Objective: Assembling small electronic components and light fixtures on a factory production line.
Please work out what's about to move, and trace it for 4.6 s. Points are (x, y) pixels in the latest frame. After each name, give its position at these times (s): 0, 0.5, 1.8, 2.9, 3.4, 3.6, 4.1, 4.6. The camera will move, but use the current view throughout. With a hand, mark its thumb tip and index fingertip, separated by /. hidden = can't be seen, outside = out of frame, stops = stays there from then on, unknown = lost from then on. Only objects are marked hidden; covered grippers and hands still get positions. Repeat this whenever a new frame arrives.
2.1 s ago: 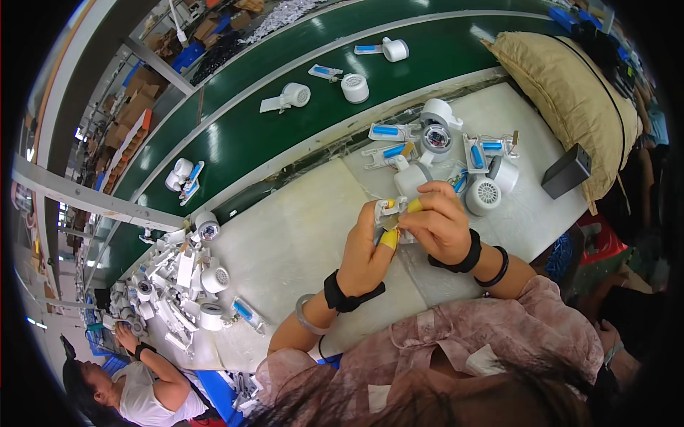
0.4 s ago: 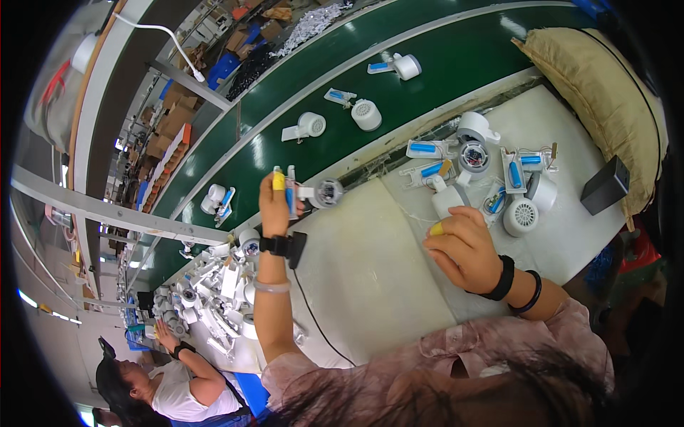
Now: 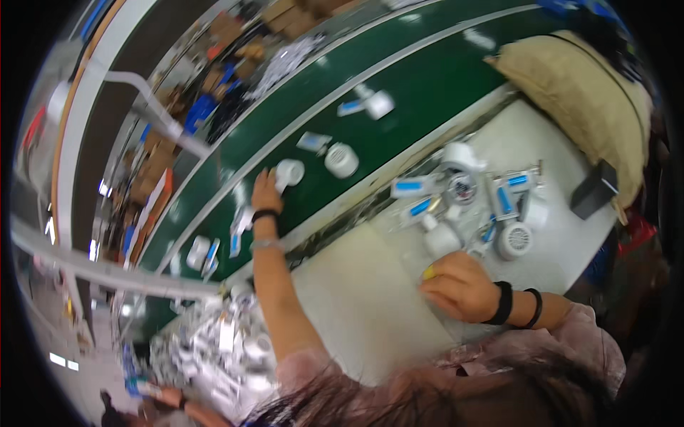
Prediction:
white handheld fan assembly with blue battery: (284, 175) (276, 178) hidden hidden hidden (440, 332) (419, 304) (421, 303)
left hand: (269, 196)/(270, 179) (272, 198)/(270, 191) (272, 221)/(275, 213) (313, 235)/(320, 223) (383, 232)/(389, 215) (383, 281)/(384, 260) (413, 299)/(406, 274) (417, 304)/(416, 277)
right hand: (429, 296)/(426, 291) (411, 290)/(413, 278) (409, 315)/(405, 301) (409, 315)/(418, 303) (409, 301)/(408, 288) (407, 303)/(403, 294) (430, 296)/(428, 294) (432, 295)/(430, 292)

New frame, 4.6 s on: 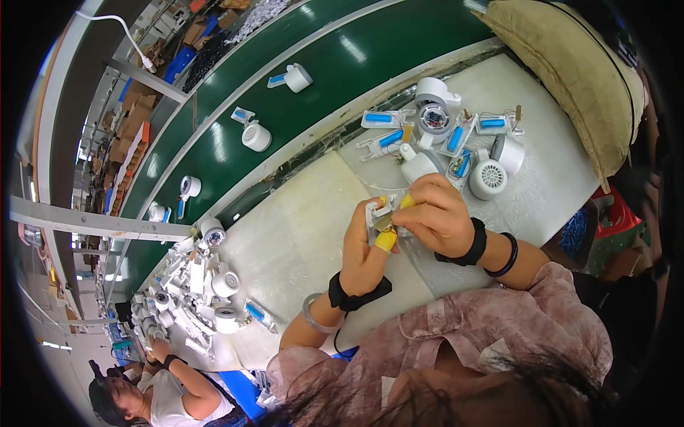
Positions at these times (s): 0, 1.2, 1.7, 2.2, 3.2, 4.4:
white handheld fan assembly with blue battery: (387, 217) (385, 218) (379, 220) (351, 209) (254, 108) (254, 108)
white handheld fan assembly with blue battery: (252, 131) (252, 131) (252, 131) (252, 131) (365, 213) (373, 217)
left hand: (387, 231)/(387, 203) (393, 223)/(391, 197) (392, 223)/(395, 203) (338, 175)/(354, 169) (366, 243)/(354, 203) (379, 227)/(379, 198)
right hand: (404, 223)/(400, 216) (403, 221)/(400, 212) (401, 224)/(400, 215) (399, 221)/(396, 205) (383, 208)/(377, 199) (403, 211)/(403, 201)

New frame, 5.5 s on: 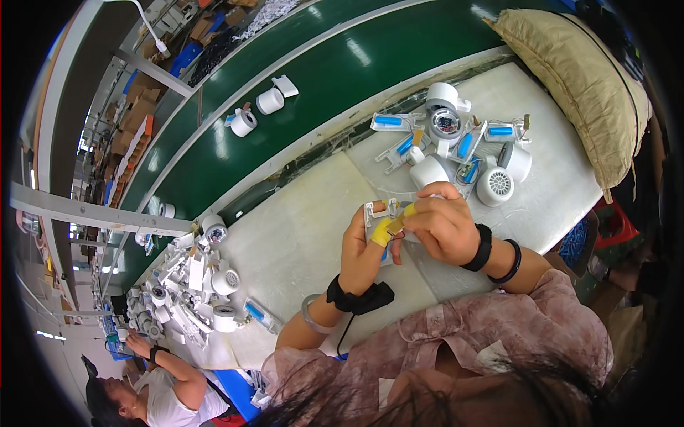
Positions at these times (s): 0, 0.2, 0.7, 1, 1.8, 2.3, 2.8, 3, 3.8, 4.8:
white handheld fan assembly with blue battery: (389, 225) (390, 225) (394, 226) (393, 225) (396, 223) (297, 144) (269, 97) stops
white handheld fan assembly with blue battery: (242, 122) (242, 122) (242, 122) (242, 122) (242, 122) (242, 122) (215, 143) (215, 144) (420, 223) (408, 250)
left hand: (387, 225)/(389, 205) (390, 231)/(389, 206) (391, 237)/(393, 210) (391, 235)/(391, 206) (390, 227)/(396, 207) (272, 118)/(288, 117) (213, 147)/(190, 143) (207, 148)/(201, 152) (381, 253)/(383, 227) (388, 232)/(383, 205)
right hand: (413, 228)/(409, 222) (414, 231)/(407, 227) (413, 231)/(406, 228) (411, 230)/(406, 222) (408, 228)/(405, 220) (424, 302)/(412, 308) (413, 275)/(387, 263) (407, 260)/(391, 243) (394, 201)/(386, 210) (411, 221)/(403, 210)

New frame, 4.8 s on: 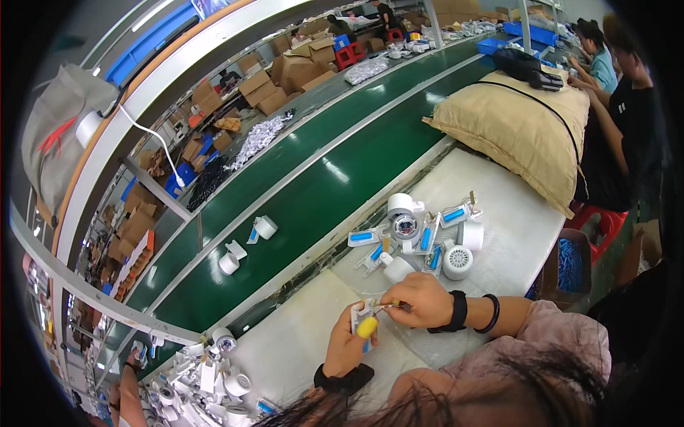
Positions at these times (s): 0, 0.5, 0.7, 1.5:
left hand: (375, 324)/(368, 304) (359, 314)/(364, 304) (360, 315)/(364, 305) (371, 322)/(371, 304)

